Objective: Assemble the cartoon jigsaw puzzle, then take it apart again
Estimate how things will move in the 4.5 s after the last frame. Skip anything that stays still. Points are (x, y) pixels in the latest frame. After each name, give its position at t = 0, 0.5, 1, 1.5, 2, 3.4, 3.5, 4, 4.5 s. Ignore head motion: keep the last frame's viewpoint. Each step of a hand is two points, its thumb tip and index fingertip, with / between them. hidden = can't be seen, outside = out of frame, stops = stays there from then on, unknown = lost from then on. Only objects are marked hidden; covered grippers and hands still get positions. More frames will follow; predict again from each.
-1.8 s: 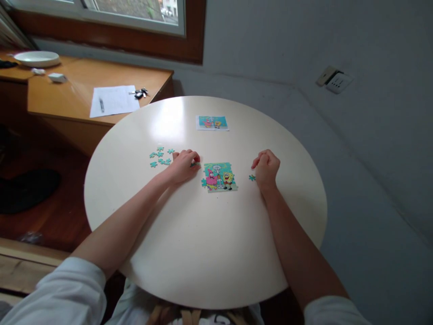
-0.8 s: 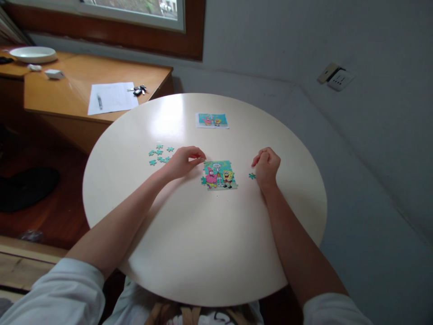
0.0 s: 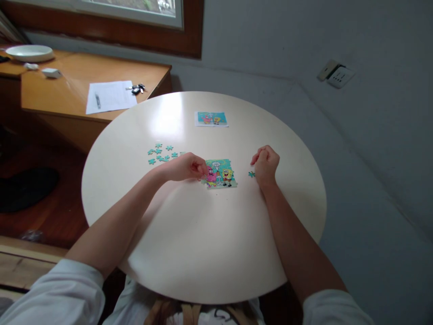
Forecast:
pale green puzzle piece: (204, 175) (206, 182) (205, 184) stops
left hand: (204, 178)/(203, 179) (205, 182)/(204, 183) (203, 182)/(204, 185) (202, 183)/(204, 187) (203, 182)/(203, 185) (204, 183)/(203, 186) (204, 183)/(203, 185) (205, 184)/(205, 186) (201, 165)/(197, 166)

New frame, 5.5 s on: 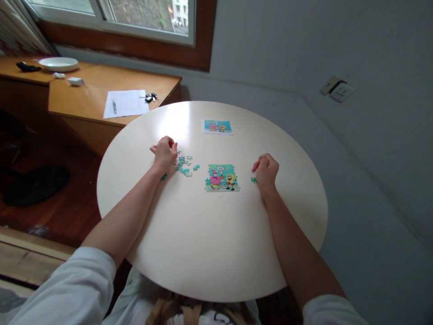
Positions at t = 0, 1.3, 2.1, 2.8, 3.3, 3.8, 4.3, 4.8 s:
teal and pink puzzle piece: hidden (263, 168) (262, 170) (262, 168) (257, 165) (233, 161) (221, 166) (219, 168)
left hand: (175, 143)/(174, 146) (155, 133)/(154, 129) (162, 138)/(163, 133) (167, 140)/(167, 135) (169, 141)/(169, 137) (201, 151)/(204, 152) (219, 169)/(222, 164) (220, 171)/(223, 168)
right hand: (262, 160)/(257, 163) (273, 158)/(266, 155) (262, 170)/(264, 170) (261, 169)/(265, 169) (257, 167)/(259, 163) (232, 162)/(234, 162) (221, 168)/(224, 169) (219, 170)/(221, 172)

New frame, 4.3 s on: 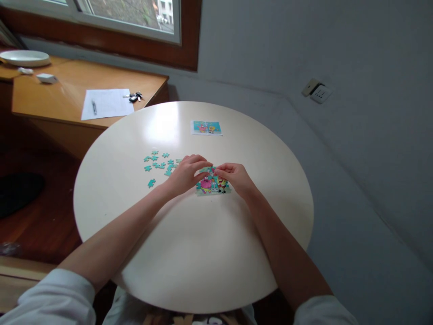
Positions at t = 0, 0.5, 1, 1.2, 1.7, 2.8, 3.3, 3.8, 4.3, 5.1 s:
teal and pink puzzle piece: (212, 170) (210, 172) (201, 173) (200, 175) (198, 178) stops
left hand: (209, 172)/(212, 167) (211, 174)/(213, 170) (201, 175)/(200, 174) (198, 179)/(198, 177) (196, 181)/(198, 180) (196, 181)/(196, 182) (195, 181)/(196, 182) (195, 177)/(194, 177) (192, 180)/(194, 182) (173, 154)/(173, 154)
right hand: (212, 171)/(214, 172) (210, 174)/(212, 175) (210, 172)/(212, 174) (210, 172)/(212, 175) (208, 174)/(210, 176) (208, 181)/(198, 180) (205, 184)/(199, 191) (203, 183)/(197, 185) (203, 185)/(197, 184) (241, 163)/(234, 161)

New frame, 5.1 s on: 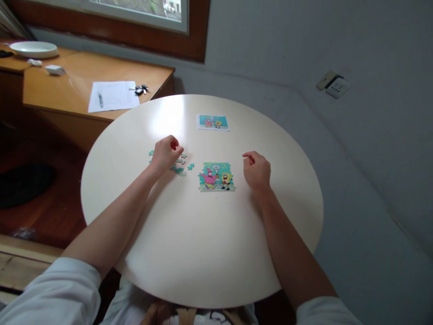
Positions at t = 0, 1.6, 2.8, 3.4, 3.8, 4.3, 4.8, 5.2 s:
teal puzzle piece: (160, 160) (160, 160) (160, 160) (161, 160) (161, 160) (162, 160) (164, 162) (187, 156)
left hand: (178, 148)/(178, 149) (145, 139)/(141, 140) (151, 156)/(152, 156) (161, 161)/(163, 161) (160, 162)/(162, 164) (160, 162)/(163, 161) (159, 164)/(163, 165) (185, 158)/(185, 160)

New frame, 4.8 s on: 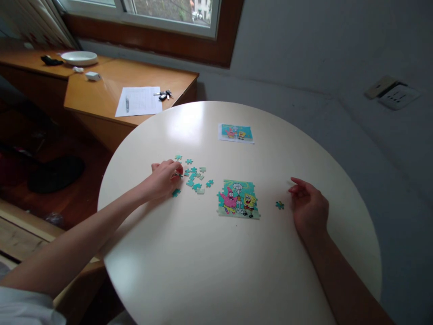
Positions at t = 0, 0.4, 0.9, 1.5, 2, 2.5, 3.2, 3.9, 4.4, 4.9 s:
teal puzzle piece: (181, 174) (208, 175) (223, 185) stops
left hand: (176, 176)/(180, 176) (205, 176)/(205, 177) (217, 186)/(221, 188) (219, 186)/(221, 189) (220, 186)/(221, 189) (220, 186)/(221, 186) (195, 154)/(190, 157) (176, 146)/(172, 148) (172, 147)/(165, 148) (174, 147)/(167, 151)
right hand: (305, 183)/(293, 180) (304, 184)/(292, 180) (296, 187)/(282, 186) (243, 210)/(235, 193) (243, 210)/(235, 194) (242, 209)/(235, 195) (247, 206)/(239, 192) (287, 187)/(284, 184) stops

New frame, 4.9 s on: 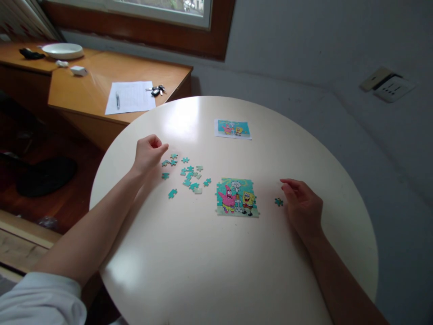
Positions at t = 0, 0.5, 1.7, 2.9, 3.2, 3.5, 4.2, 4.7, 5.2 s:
teal and green puzzle piece: (174, 156) (174, 157) (198, 164) (221, 182) stops
left hand: (168, 146)/(162, 149) (175, 157)/(174, 156) (200, 164)/(198, 167) (216, 179)/(217, 183) (215, 178)/(217, 182) (216, 180)/(217, 184) (217, 181)/(217, 185) (217, 181)/(217, 187) (213, 183)/(218, 189)
right hand: (284, 184)/(280, 181) (283, 185)/(279, 181) (245, 206)/(237, 188) stops

